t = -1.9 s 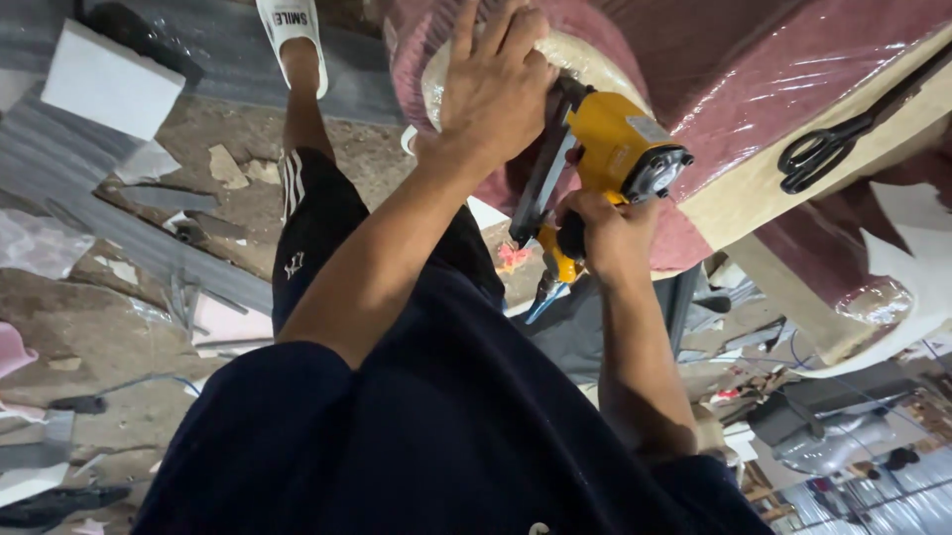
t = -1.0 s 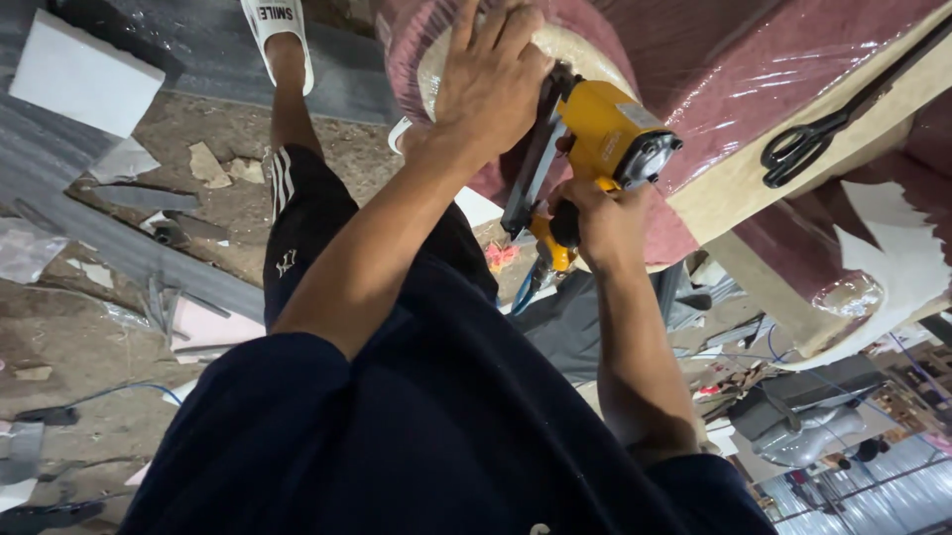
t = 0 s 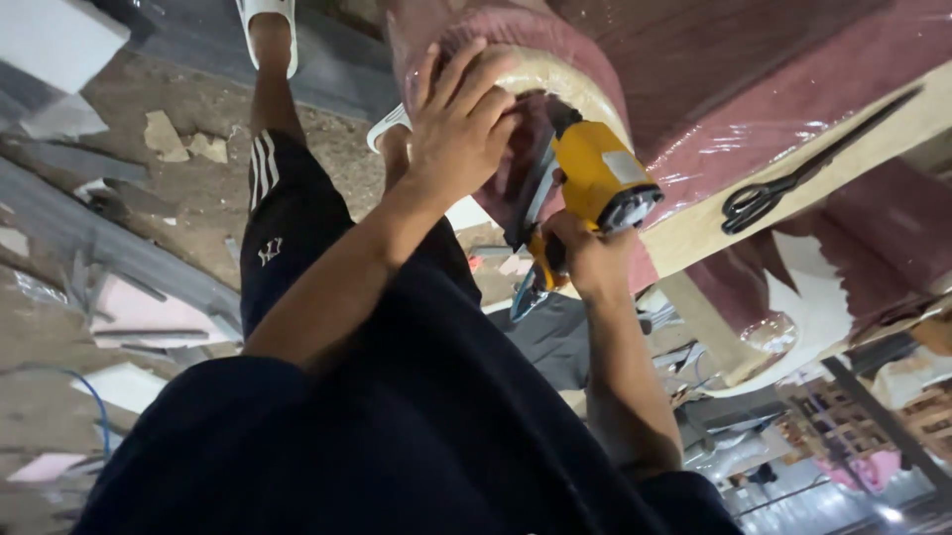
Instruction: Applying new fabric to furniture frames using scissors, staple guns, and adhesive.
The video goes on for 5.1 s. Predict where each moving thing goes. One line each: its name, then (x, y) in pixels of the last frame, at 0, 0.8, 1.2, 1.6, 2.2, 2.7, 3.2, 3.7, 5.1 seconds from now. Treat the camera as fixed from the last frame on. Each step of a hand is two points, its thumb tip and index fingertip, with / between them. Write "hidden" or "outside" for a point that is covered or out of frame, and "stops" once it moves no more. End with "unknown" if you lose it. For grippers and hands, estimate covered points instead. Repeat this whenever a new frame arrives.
yellow pneumatic staple gun: (592, 175) (575, 172) (563, 156) (650, 207) (651, 255) (645, 261) stops
large black scissors: (796, 178) (796, 178) (796, 178) (796, 178) (796, 178) (733, 187) (598, 328) (448, 289) (457, 309)
pink velvet fabric panel: (513, 178) (515, 182) (516, 179) (541, 178) (541, 178) (573, 216) (574, 223) (582, 246) (579, 268)
left hand: (517, 110)/(508, 97) (494, 103)/(496, 83) (497, 95)/(502, 73) (485, 145)/(490, 107) (465, 228)/(501, 184) (542, 209)/(548, 192) (525, 183)/(537, 162) (517, 185)/(529, 190) (461, 266)/(491, 255)
right hand: (558, 216)/(561, 194) (548, 216)/(557, 185) (538, 217)/(544, 191) (632, 256)/(636, 237) (644, 263)/(682, 247) (725, 182)/(739, 182) (576, 327)/(553, 324) (411, 307)/(384, 290) (417, 336)/(412, 325)

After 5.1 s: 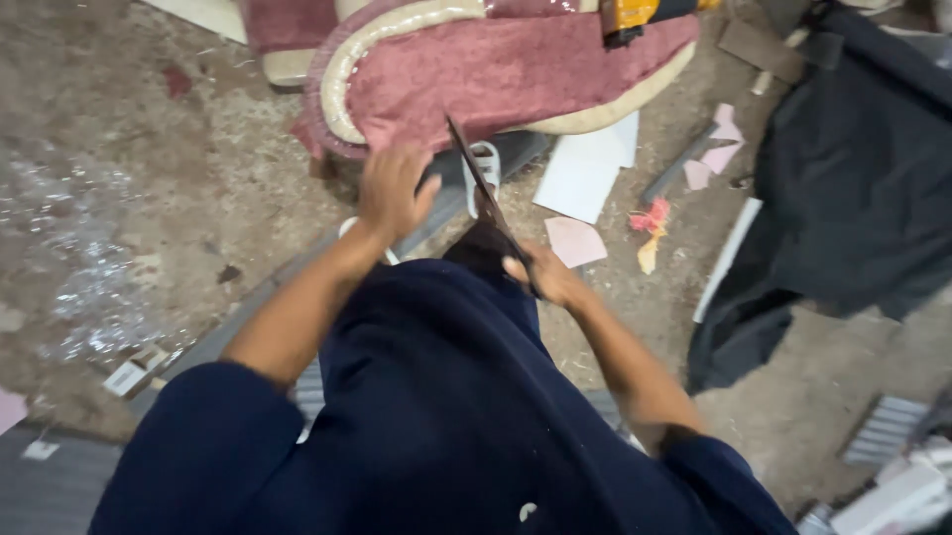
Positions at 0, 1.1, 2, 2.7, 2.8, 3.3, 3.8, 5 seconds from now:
large black scissors: (494, 211) (579, 125) (534, 114) (550, 51) (536, 47) (470, 58) (462, 68) (439, 102)
pink velvet fabric panel: (506, 74) (543, 69) (512, 71) (473, 70) (462, 69) (454, 63) (449, 58) (457, 49)
left hand: (439, 178)/(432, 147) (524, 119)/(534, 124) (514, 163)/(518, 173) (431, 126)/(441, 125) (430, 123)/(446, 125) (433, 117)/(445, 116) (438, 129)/(448, 131) (387, 143)/(383, 135)
right hand: (504, 261)/(512, 263) (632, 151)/(630, 152) (577, 132)/(588, 132) (603, 25)/(590, 35) (595, 27)/(581, 35) (525, 24)/(503, 44) (516, 29)/(518, 33) (496, 73)/(502, 90)

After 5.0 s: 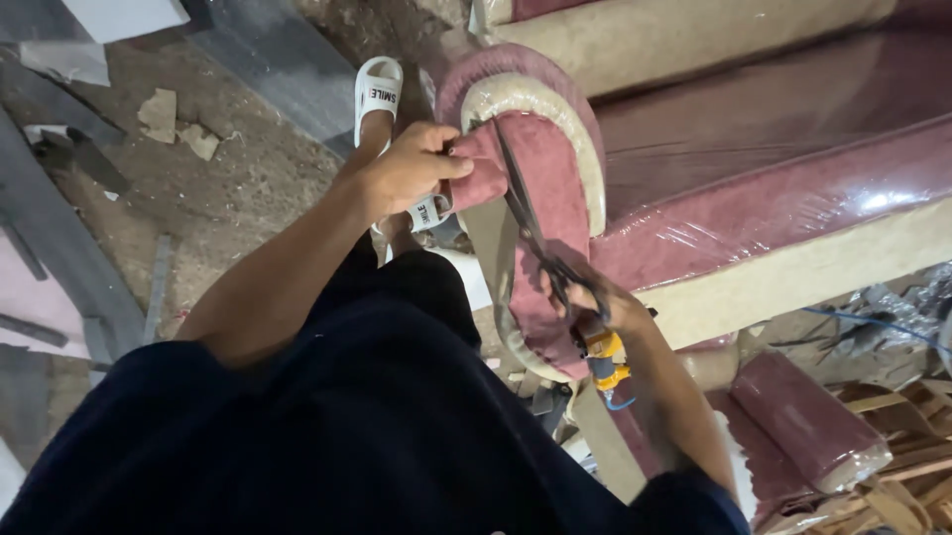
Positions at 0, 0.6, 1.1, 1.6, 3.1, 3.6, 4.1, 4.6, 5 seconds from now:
large black scissors: (533, 235) (512, 206) (491, 204) (676, 304) hidden (503, 289) (454, 267) (494, 248) (487, 248)
pink velvet fabric panel: (553, 201) (538, 203) (535, 231) (535, 231) (541, 256) stops
small pink fabric scrap: (476, 166) (468, 164) (457, 177) outside stops
left hand: (471, 166)/(478, 156) (464, 169)/(445, 169) (453, 173)/(446, 170) (406, 67)/(414, 49) (544, 205)/(544, 198) (523, 203)/(524, 202) (524, 189)/(528, 191) (521, 194)/(522, 197) (523, 195)/(520, 195)
right hand: (571, 297)/(541, 279) (532, 267)/(505, 264) (486, 257)/(463, 257) (656, 291)/(652, 289) unknown

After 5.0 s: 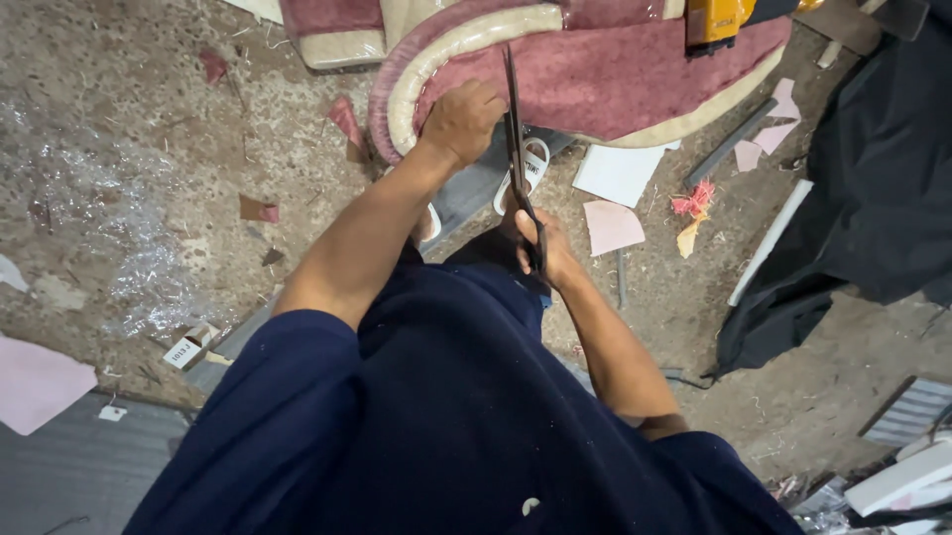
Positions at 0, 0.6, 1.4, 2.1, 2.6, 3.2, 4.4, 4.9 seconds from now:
yellow pneumatic staple gun: (723, 18) (723, 18) (723, 18) (723, 18) (723, 18) (723, 18) (699, 50) (568, 112)
large black scissors: (521, 178) (573, 216) outside outside outside outside outside hidden
pink velvet fabric panel: (595, 77) (602, 78) (570, 67) (611, 68) (619, 63) (610, 64) (595, 72) (629, 72)
left hand: (496, 114)/(495, 117) (488, 107)/(480, 89) (494, 96)/(495, 86) (502, 101)/(501, 85) (506, 93)/(500, 91) (491, 107)/(495, 93) (499, 110)/(519, 70) (495, 119)/(516, 88)
right hand: (520, 214)/(520, 232) (574, 271)/(581, 256) (559, 101)/(572, 68) (540, 88)/(549, 88) (525, 84)/(529, 67) (534, 106)/(526, 89) (688, 82)/(728, 26) (541, 145)/(543, 114)

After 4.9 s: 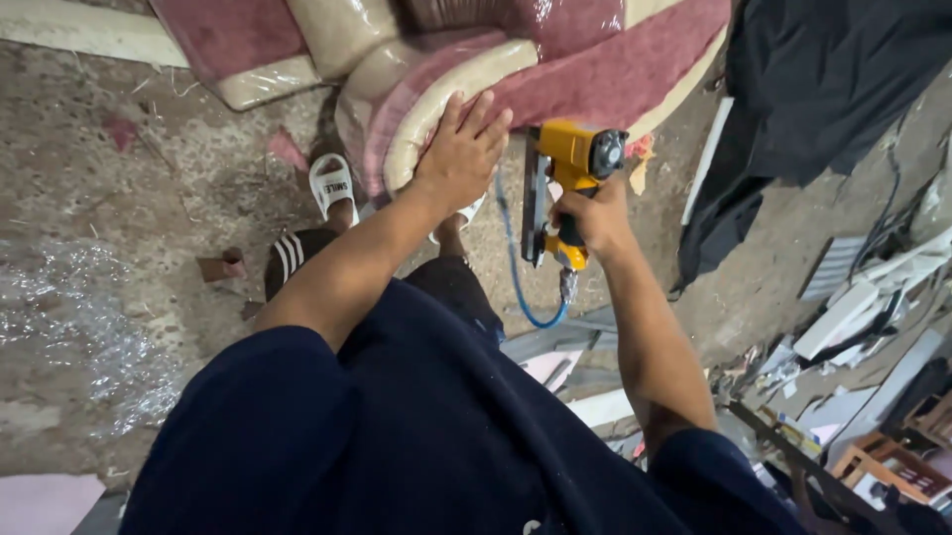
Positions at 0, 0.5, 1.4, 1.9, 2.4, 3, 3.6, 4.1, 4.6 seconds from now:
yellow pneumatic staple gun: (573, 160) (561, 155) (545, 155) (558, 150) (566, 149) (565, 151) (561, 160) (548, 162) (537, 158)
pink velvet fabric panel: (595, 82) (594, 83) (579, 83) (587, 93) (596, 99) (589, 108) (589, 95) (576, 96) (564, 107)
left hand: (492, 168)/(504, 132) (489, 160)/(503, 126) (476, 188)/(475, 145) (474, 194)/(462, 184) (479, 226)/(479, 219) (478, 205)/(476, 201) (485, 181)/(477, 175) (486, 183)/(479, 178) (462, 191)/(460, 174)

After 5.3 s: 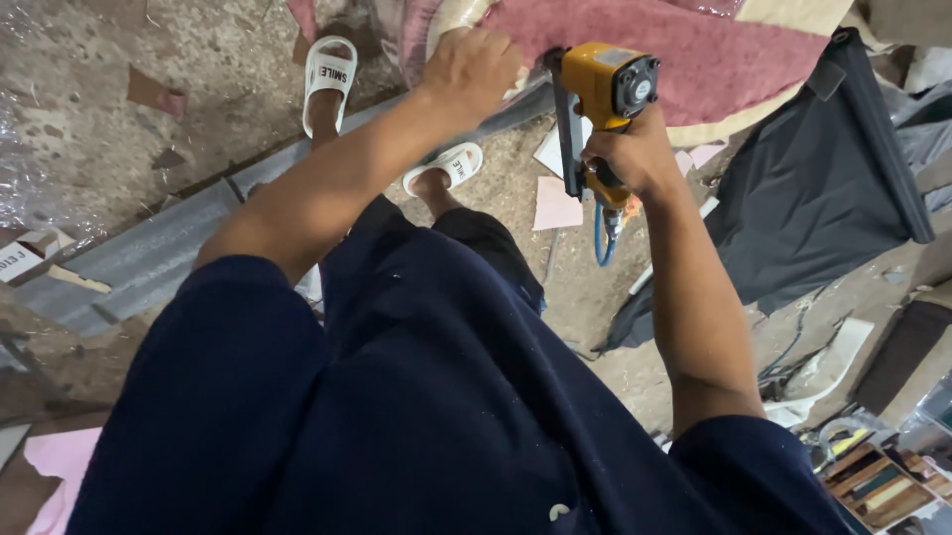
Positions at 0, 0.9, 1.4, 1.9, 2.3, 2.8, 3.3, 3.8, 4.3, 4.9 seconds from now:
yellow pneumatic staple gun: (604, 89) (606, 97) (586, 99) (564, 96) (579, 103) (575, 109) (566, 112) (682, 47) (722, 58) (722, 58)
pink velvet fabric panel: (662, 45) (661, 52) (650, 46) (653, 34) (656, 39) (642, 24) (662, 36) (583, 15) (581, 12) (577, 7)
left hand: (515, 79)/(510, 67) (511, 96)/(506, 92) (501, 102)/(501, 94) (493, 88)/(498, 80) (487, 113)/(488, 78) (482, 104)/(480, 98) (473, 96)/(480, 80) (468, 71)/(464, 66) (483, 73)/(472, 70) (488, 64)/(482, 61)
right hand: (595, 148)/(583, 104) (589, 156)/(584, 104) (578, 157)/(570, 118) (562, 152)/(568, 134) (572, 160)/(571, 128) (566, 169)/(565, 151) (566, 167)/(573, 160) (680, 85)/(721, 27) (502, 81)/(505, 54) (498, 94)/(502, 80)

